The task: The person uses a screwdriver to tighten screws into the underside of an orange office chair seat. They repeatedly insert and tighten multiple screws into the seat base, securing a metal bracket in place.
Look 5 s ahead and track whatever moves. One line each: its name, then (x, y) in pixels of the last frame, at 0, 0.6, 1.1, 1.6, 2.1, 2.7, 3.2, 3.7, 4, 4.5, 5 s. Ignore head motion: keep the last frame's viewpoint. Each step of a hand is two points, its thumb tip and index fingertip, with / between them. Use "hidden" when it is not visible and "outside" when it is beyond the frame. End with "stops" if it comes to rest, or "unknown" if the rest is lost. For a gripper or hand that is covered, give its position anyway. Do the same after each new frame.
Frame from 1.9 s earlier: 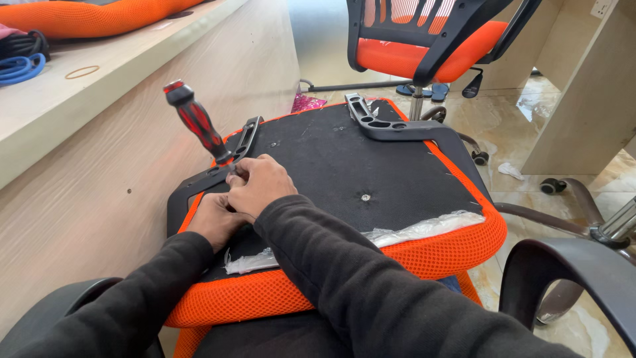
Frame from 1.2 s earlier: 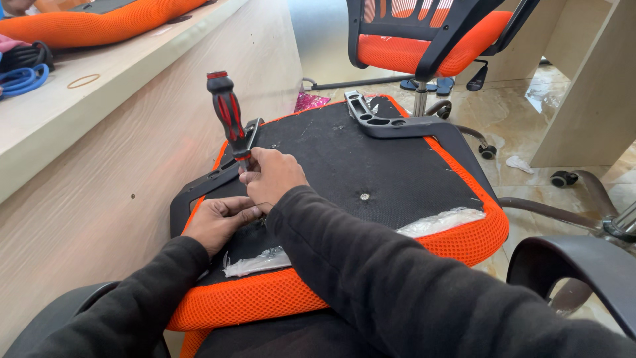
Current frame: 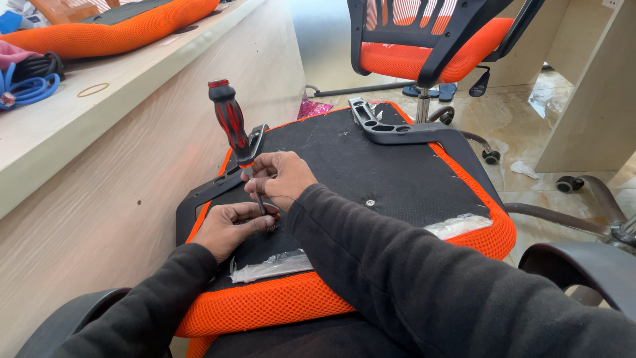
red and black screwdriver: (238, 144) (235, 144) (256, 137) (249, 165) (229, 173) (223, 185) (227, 184) (224, 181) (214, 186) (225, 192) (229, 189)
small metal screw: (270, 227) (270, 227) (271, 227) hidden hidden hidden hidden (264, 197) (260, 210) (258, 212) (259, 217)
left hand: (269, 222)/(275, 213) (270, 224)/(269, 217) (267, 221)/(270, 216) (232, 188)/(242, 201) (233, 172)/(251, 184) (244, 175)/(240, 191) (248, 176)/(242, 189) (246, 181)/(240, 195) (236, 185)/(237, 201) (244, 196)/(234, 215) (246, 197)/(244, 203)
right hand: (249, 183)/(247, 177) (246, 182)/(243, 177) (259, 172)/(253, 173) (251, 191)/(248, 191) (237, 216)/(238, 215) (250, 206)/(259, 203) (265, 206)/(261, 187) (263, 209)/(261, 192) (260, 221)/(253, 212) (257, 220)/(253, 209) (259, 227)/(256, 213)

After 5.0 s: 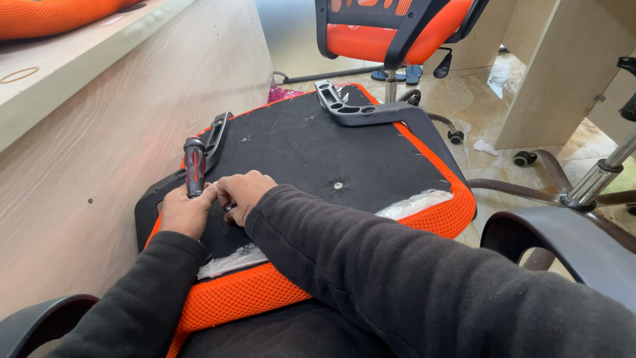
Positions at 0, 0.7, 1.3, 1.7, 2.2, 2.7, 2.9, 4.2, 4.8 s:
left hand: (214, 188)/(213, 195) (222, 187)/(217, 198) (224, 185)/(220, 194) (220, 182)/(215, 192) (220, 180)/(217, 191) (218, 178)/(216, 189) (218, 180)/(217, 190) (218, 172)/(214, 191) (211, 167)/(214, 181)
right hand: (229, 219)/(226, 204) (229, 223)/(235, 205) (224, 225)/(233, 213) (222, 216)/(239, 204) (223, 219)/(230, 206) (222, 214)/(224, 203) (220, 213)/(224, 191) (225, 214)/(225, 205) (220, 221)/(235, 200)

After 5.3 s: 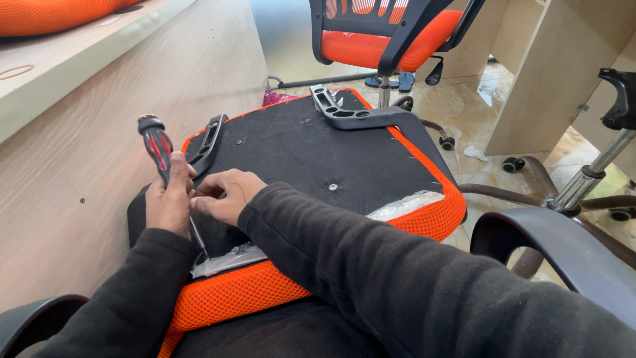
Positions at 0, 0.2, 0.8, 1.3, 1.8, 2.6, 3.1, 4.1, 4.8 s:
red and black screwdriver: (167, 169) (172, 166) (201, 127) (186, 133) (172, 138) (181, 133) (170, 138) (180, 136) (176, 145)
left hand: (176, 151)/(194, 173) (171, 160)/(198, 175) (191, 187)/(206, 188) (201, 192)/(208, 186) (229, 201)/(223, 197) (225, 208)/(226, 203) (221, 205)/(222, 202) (225, 207)/(226, 197) (225, 207)/(228, 197)
right hand: (193, 204)/(197, 196) (199, 203)/(196, 202) (210, 164)/(201, 162) (201, 170)/(194, 163) (189, 179)/(195, 165) (196, 170)/(194, 169) (195, 175)/(189, 173) stops

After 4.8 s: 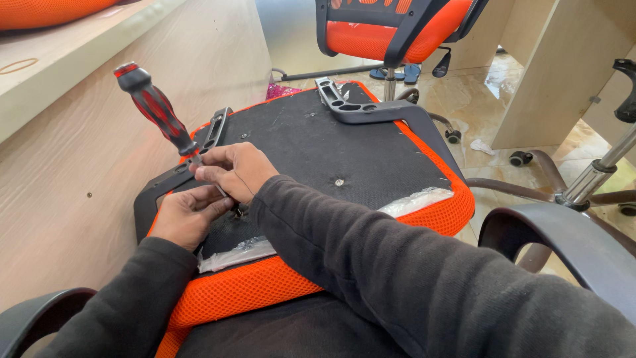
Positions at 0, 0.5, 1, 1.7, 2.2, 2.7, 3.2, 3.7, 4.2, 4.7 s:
right hand: (199, 170)/(195, 164) (209, 174)/(209, 167) (202, 176)/(198, 169) (205, 172)/(198, 170) (208, 181)/(216, 173) (201, 174)/(199, 167) (208, 181)/(213, 172) (205, 173)/(200, 170) (212, 181)/(219, 174) (204, 173)/(199, 168)

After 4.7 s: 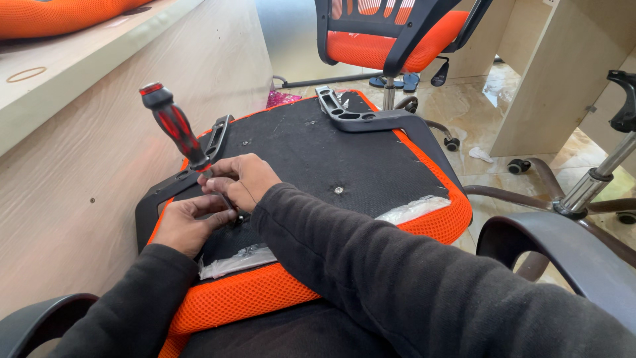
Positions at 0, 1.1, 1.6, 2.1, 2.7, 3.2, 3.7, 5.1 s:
red and black screwdriver: (193, 151) (193, 146) (185, 148) (191, 147) (189, 152) (189, 156) (325, 107) (381, 102)
orange chair seat with black underside and armrests: (307, 180) (307, 180) (307, 180) (307, 180) (307, 180) (307, 180) (303, 185) (328, 188)
left hand: (231, 216)/(233, 207) (236, 211)/(241, 204) (234, 216)/(234, 213) (234, 217)/(236, 211) (233, 216)/(235, 208) (232, 216)/(229, 210) (274, 198)/(279, 193) (312, 154)/(323, 155)
right hand: (205, 180)/(200, 174) (206, 180)/(202, 172) (198, 173)/(203, 156) (199, 171)/(202, 148) (196, 165)/(197, 152) (194, 169)/(192, 158) (325, 114)/(312, 120) (383, 110)/(369, 112)

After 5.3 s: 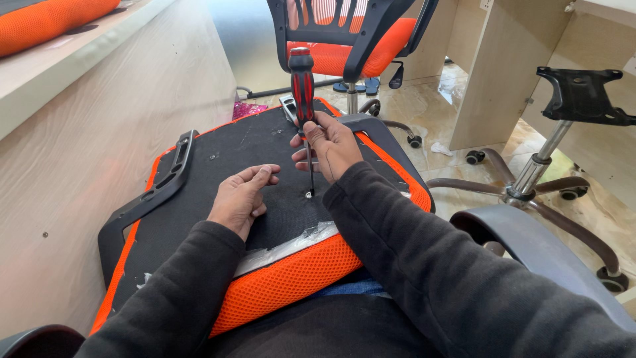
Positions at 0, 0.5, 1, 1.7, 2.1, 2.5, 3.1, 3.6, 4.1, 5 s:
red and black screwdriver: (305, 113) (295, 117) (290, 122) (281, 126) (279, 124) (276, 126) (284, 123) (290, 119) stops
left hand: (266, 168)/(276, 171) (304, 189)/(307, 176) (308, 188)/(308, 185) (310, 191)/(300, 184) (310, 192)/(303, 188) (312, 194)/(298, 185) (315, 194)/(311, 189) (315, 194)/(312, 188) (313, 192)/(314, 184) (317, 195)/(316, 185)
right hand: (308, 121)/(297, 124) (294, 124)/(286, 124) (296, 118)/(281, 135) (277, 146)/(277, 138) (286, 146)/(278, 138) (289, 153)/(284, 148) (293, 153)/(287, 151) (293, 156)/(287, 150) (295, 155)/(288, 151) (296, 158)/(294, 149)

